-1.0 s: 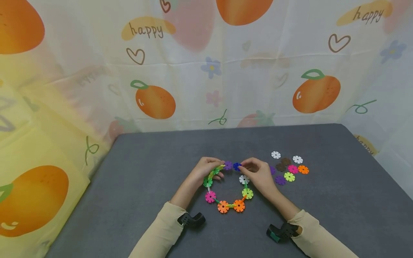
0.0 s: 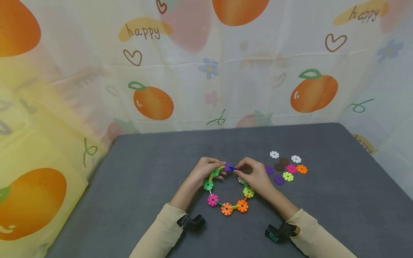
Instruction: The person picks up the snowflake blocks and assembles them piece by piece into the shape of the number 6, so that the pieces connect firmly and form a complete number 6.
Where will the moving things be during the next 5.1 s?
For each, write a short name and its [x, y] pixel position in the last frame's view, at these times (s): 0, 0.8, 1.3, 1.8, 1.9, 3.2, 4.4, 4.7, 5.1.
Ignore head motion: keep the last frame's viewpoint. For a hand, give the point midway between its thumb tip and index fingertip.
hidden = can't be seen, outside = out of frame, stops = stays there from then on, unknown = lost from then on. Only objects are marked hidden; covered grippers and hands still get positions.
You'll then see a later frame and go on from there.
white snowflake block: [241, 180] [242, 172] [241, 174] [241, 174] [241, 173] [244, 175] [242, 172] stops
left hand: [222, 164] [223, 164] [226, 166] [226, 167] [226, 166] [230, 168] [228, 168] [228, 165] [226, 164]

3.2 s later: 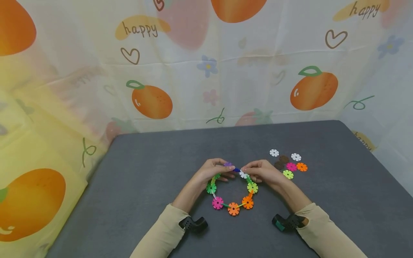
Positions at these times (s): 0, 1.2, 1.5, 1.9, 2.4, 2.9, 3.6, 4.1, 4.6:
white snowflake block: [244, 173] [242, 171] [241, 168] [241, 168] [241, 170] [240, 168] [239, 168] [241, 167] [247, 163]
right hand: [238, 171] [237, 169] [236, 166] [236, 166] [236, 167] [234, 165] [234, 165] [235, 164] [241, 161]

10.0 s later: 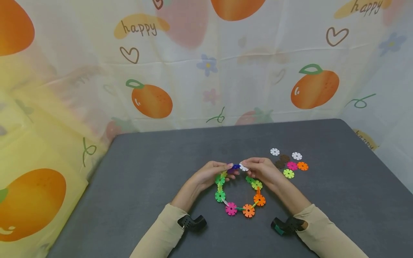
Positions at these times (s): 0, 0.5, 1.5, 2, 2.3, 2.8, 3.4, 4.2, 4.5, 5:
multicolored snowflake block ring: [239, 191] [239, 192] [235, 188] stops
blue snowflake block: [236, 167] [235, 169] [231, 167] [225, 166] [222, 166] [225, 166] [224, 166] [223, 168] [228, 170] [223, 168]
white snowflake block: [244, 166] [243, 169] [237, 168] [232, 164] [230, 163] [232, 163] [232, 163] [231, 165] [235, 167] [231, 165]
left hand: [231, 168] [230, 169] [225, 163] [222, 163] [223, 162] [226, 162] stops
right hand: [237, 163] [237, 165] [245, 175] [239, 164] [237, 162] [234, 165] [233, 165] [235, 167] stops

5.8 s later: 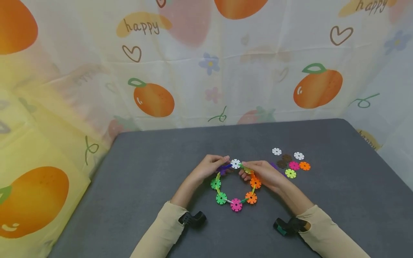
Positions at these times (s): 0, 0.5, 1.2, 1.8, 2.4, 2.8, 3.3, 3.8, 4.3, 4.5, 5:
multicolored snowflake block ring: [236, 186] [239, 186] [235, 187] [236, 187] [235, 186] [236, 185] [235, 180] [234, 174] [236, 188] [236, 192] [235, 193]
blue snowflake block: [228, 166] [235, 168] [236, 168] [238, 167] [238, 167] [241, 167] [248, 168] [250, 167] [257, 190] [255, 198] [253, 202]
white snowflake block: [236, 164] [242, 168] [244, 170] [245, 170] [246, 170] [248, 171] [252, 175] [252, 176] [255, 199] [253, 206] [250, 210]
white snowflake block: [277, 151] [277, 151] [277, 151] [276, 152] [275, 155] [274, 152] [252, 159] [256, 157] [251, 154] [246, 160] [242, 165]
left hand: [226, 161] [219, 169] [212, 176] [214, 176] [214, 180] [215, 177] [221, 161] [218, 157] [225, 165] [228, 168] [230, 168]
right hand: [237, 165] [246, 167] [272, 148] [273, 151] [274, 154] [270, 149] [250, 157] [252, 155] [249, 154] [244, 160] [240, 167]

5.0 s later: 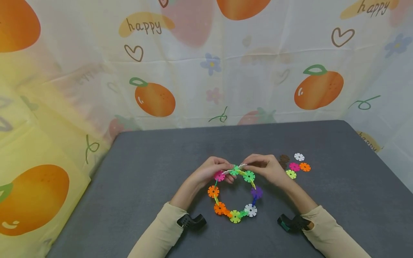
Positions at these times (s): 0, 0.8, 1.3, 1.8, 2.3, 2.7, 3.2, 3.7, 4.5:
multicolored snowflake block ring: [235, 193] [235, 194] [235, 192] [237, 187] [236, 184] [236, 184] [236, 185] [237, 186] [238, 189]
blue snowflake block: [254, 202] [252, 204] [253, 202] [257, 188] [254, 182] [254, 182] [254, 182] [256, 184] [258, 188]
white snowflake block: [250, 210] [248, 211] [249, 210] [255, 197] [255, 191] [254, 191] [255, 191] [256, 193] [258, 197]
white snowflake block: [243, 166] [243, 167] [243, 165] [237, 161] [232, 159] [231, 159] [231, 160] [233, 161] [236, 163]
purple snowflake block: [272, 168] [272, 168] [272, 168] [272, 168] [272, 168] [272, 168] [270, 160] [251, 155] [245, 158]
left hand: [230, 168] [233, 168] [233, 166] [228, 162] [226, 160] [225, 161] [226, 162] [229, 162] [232, 164]
right hand: [240, 167] [240, 168] [243, 167] [254, 154] [269, 161] [266, 167] [263, 160] [247, 151] [241, 155]

